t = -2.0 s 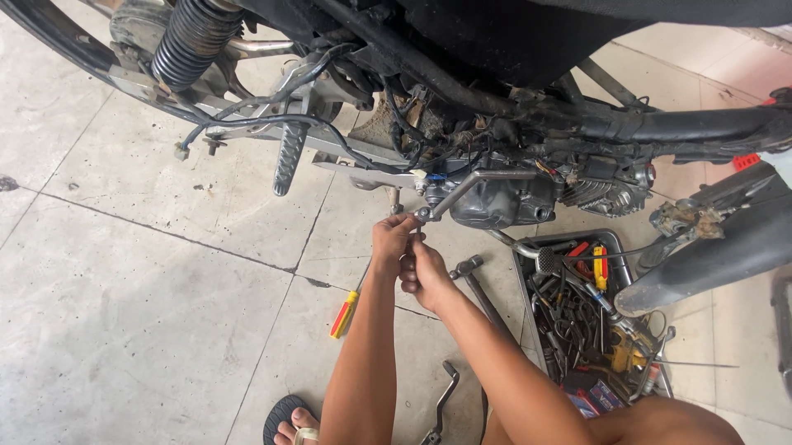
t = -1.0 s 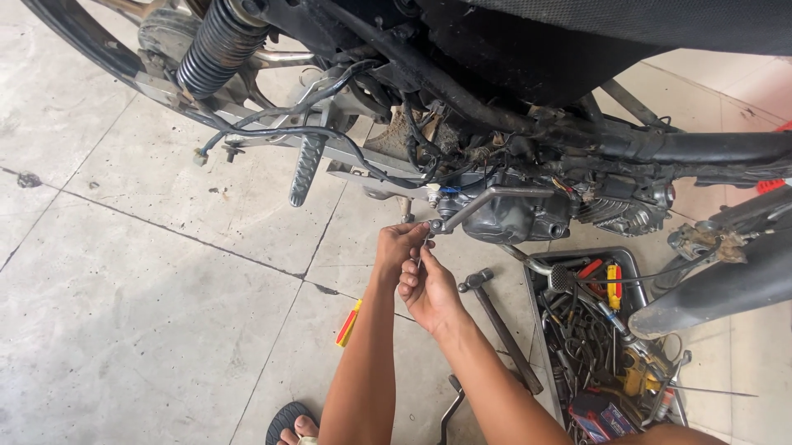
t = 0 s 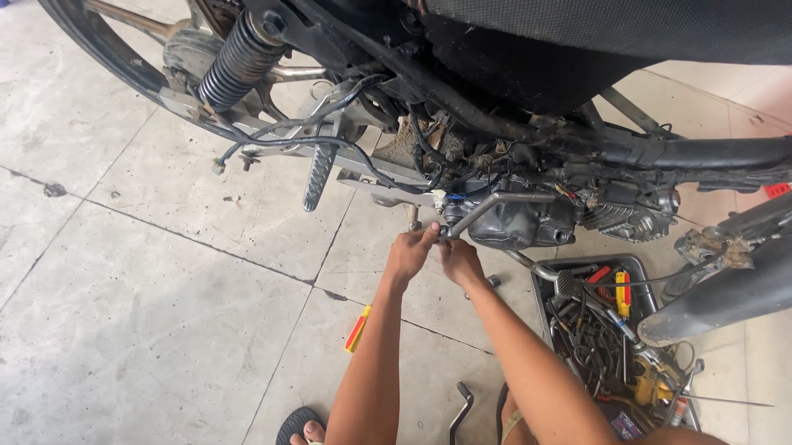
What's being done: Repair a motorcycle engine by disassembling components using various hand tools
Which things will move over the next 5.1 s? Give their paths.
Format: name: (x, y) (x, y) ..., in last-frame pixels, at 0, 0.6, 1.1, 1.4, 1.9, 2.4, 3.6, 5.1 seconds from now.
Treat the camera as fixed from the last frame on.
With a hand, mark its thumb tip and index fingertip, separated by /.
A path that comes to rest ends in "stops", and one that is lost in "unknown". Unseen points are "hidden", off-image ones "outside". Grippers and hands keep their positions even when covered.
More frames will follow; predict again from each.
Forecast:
small silver combination wrench: (447, 246) (438, 262) (430, 277) (424, 287) (413, 278) (418, 278) hidden (408, 276)
left hand: (439, 224)/(439, 241) (443, 230)/(437, 228) (420, 234)/(410, 233) (422, 232)/(412, 233) (426, 231)/(417, 234) (428, 231)/(418, 233) (429, 231)/(421, 238) (423, 257)/(411, 243)
right hand: (437, 250)/(439, 256) (429, 244)/(427, 260) (419, 249)/(418, 258) (422, 253)/(415, 269) (416, 261)/(412, 271) (420, 261)/(415, 274) (421, 261)/(421, 263) (405, 280)/(396, 281)

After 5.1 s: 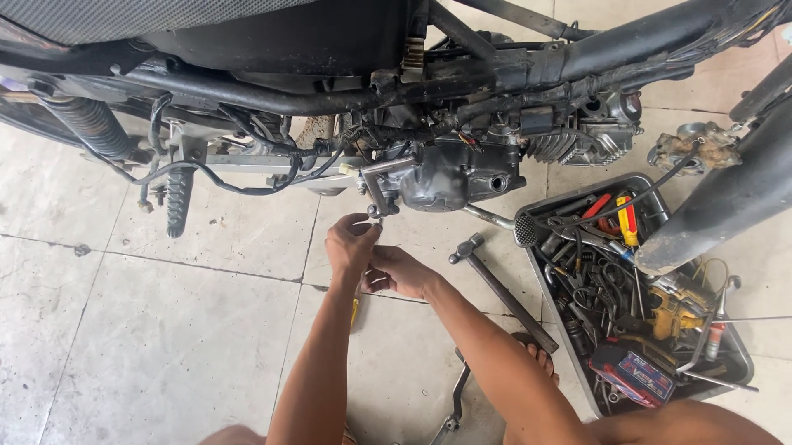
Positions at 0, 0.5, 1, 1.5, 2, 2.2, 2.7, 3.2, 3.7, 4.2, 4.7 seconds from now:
small silver combination wrench: (370, 253) (385, 249) (373, 259) (382, 251) (370, 253) (375, 253) (385, 251) (400, 236) (388, 241) (374, 246) (385, 248)
left hand: (378, 231)/(367, 219) (374, 232)/(365, 221) (373, 218)/(370, 207) (369, 208)/(372, 201) (381, 213)/(376, 206) (390, 218)/(378, 209) (390, 217)/(378, 208) (393, 213)/(382, 201) (392, 209)/(382, 201) stops
right hand: (367, 258)/(362, 260) (381, 253)/(380, 250) (372, 237)/(366, 250) (374, 233)/(379, 242) (360, 236)/(365, 246) (394, 235)/(394, 236) (381, 259)/(382, 256) (393, 229)/(396, 229) (384, 217)/(390, 222) (366, 227)/(375, 239) (376, 225)/(380, 239)

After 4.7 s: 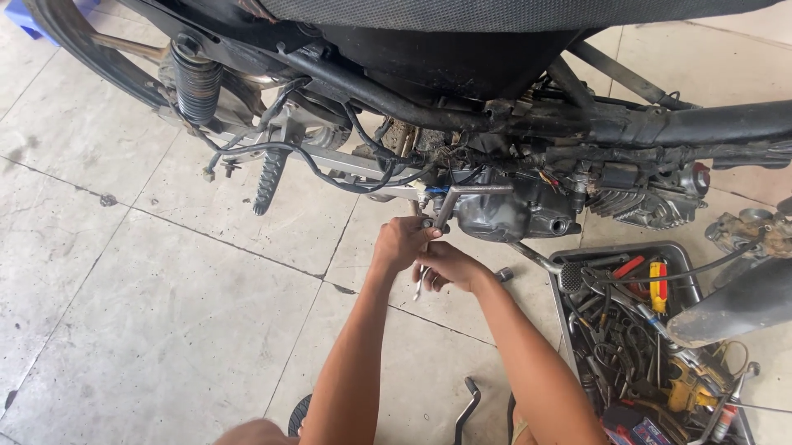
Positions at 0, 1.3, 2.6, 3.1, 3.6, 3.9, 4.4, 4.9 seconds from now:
small silver combination wrench: (422, 272) (419, 268) (422, 270) (420, 268) (440, 244) (434, 256) (426, 263) (415, 272)

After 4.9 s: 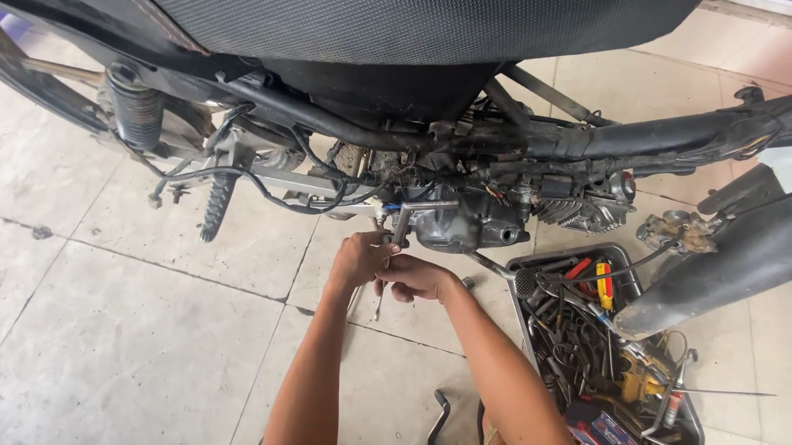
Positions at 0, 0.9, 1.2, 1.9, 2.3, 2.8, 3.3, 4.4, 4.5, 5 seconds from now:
small silver combination wrench: (382, 287) (389, 287) (391, 285) (403, 256) (391, 276) (404, 259) (385, 280) (389, 282) (381, 282) (409, 254)
right hand: (376, 271)/(381, 285) (384, 278)/(386, 280) (384, 274)/(385, 280) (392, 259)/(396, 269) (385, 268)/(390, 273) (387, 267)/(389, 268) (376, 269)/(382, 274) (384, 267)/(389, 272) (381, 266)/(388, 268) (393, 263)/(402, 259)

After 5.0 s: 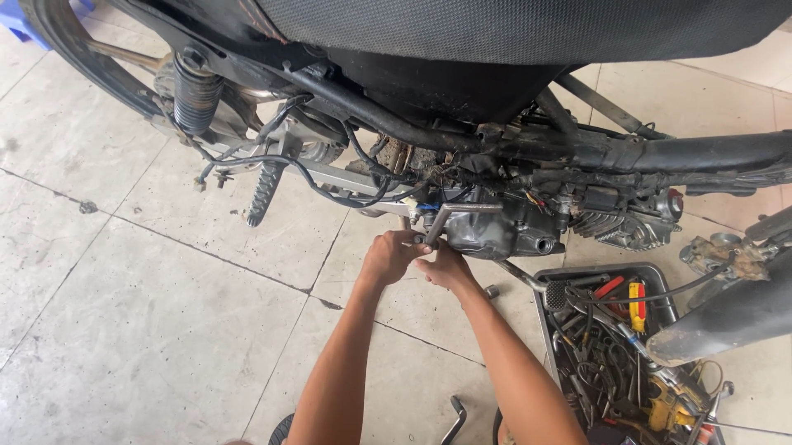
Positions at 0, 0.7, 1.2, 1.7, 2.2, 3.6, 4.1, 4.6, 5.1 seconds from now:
small silver combination wrench: (433, 257) (431, 260) (430, 263) (411, 285) (402, 285) (424, 262) (430, 255) (423, 265) (404, 283)
right hand: (416, 264)/(425, 262) (416, 262)/(427, 255) (418, 270)/(421, 263) (406, 280)/(406, 281) (400, 275)/(408, 279) (414, 256)/(419, 261) (415, 255)/(419, 266) (412, 270)/(414, 274) (401, 276)/(398, 281)

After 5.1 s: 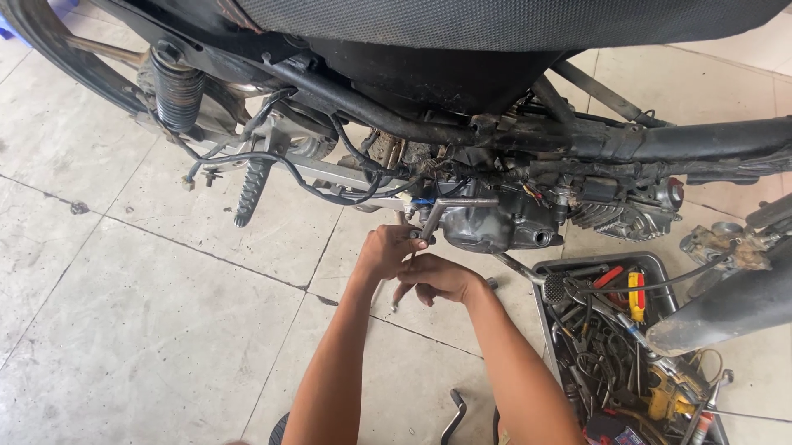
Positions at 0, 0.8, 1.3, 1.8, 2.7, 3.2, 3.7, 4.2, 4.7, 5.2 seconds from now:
small silver combination wrench: (403, 279) (418, 270) (406, 280) (402, 277) (416, 278) (416, 278) (417, 279) (421, 269) (424, 266) (407, 278)
right hand: (400, 273)/(397, 278) (416, 274)/(415, 271) (400, 268)/(406, 275) (399, 270)/(404, 273) (408, 288)/(401, 286) (407, 292)/(399, 292) (404, 298)/(397, 299) (412, 276)/(409, 279) (414, 284)/(411, 282) (392, 293)/(395, 286)

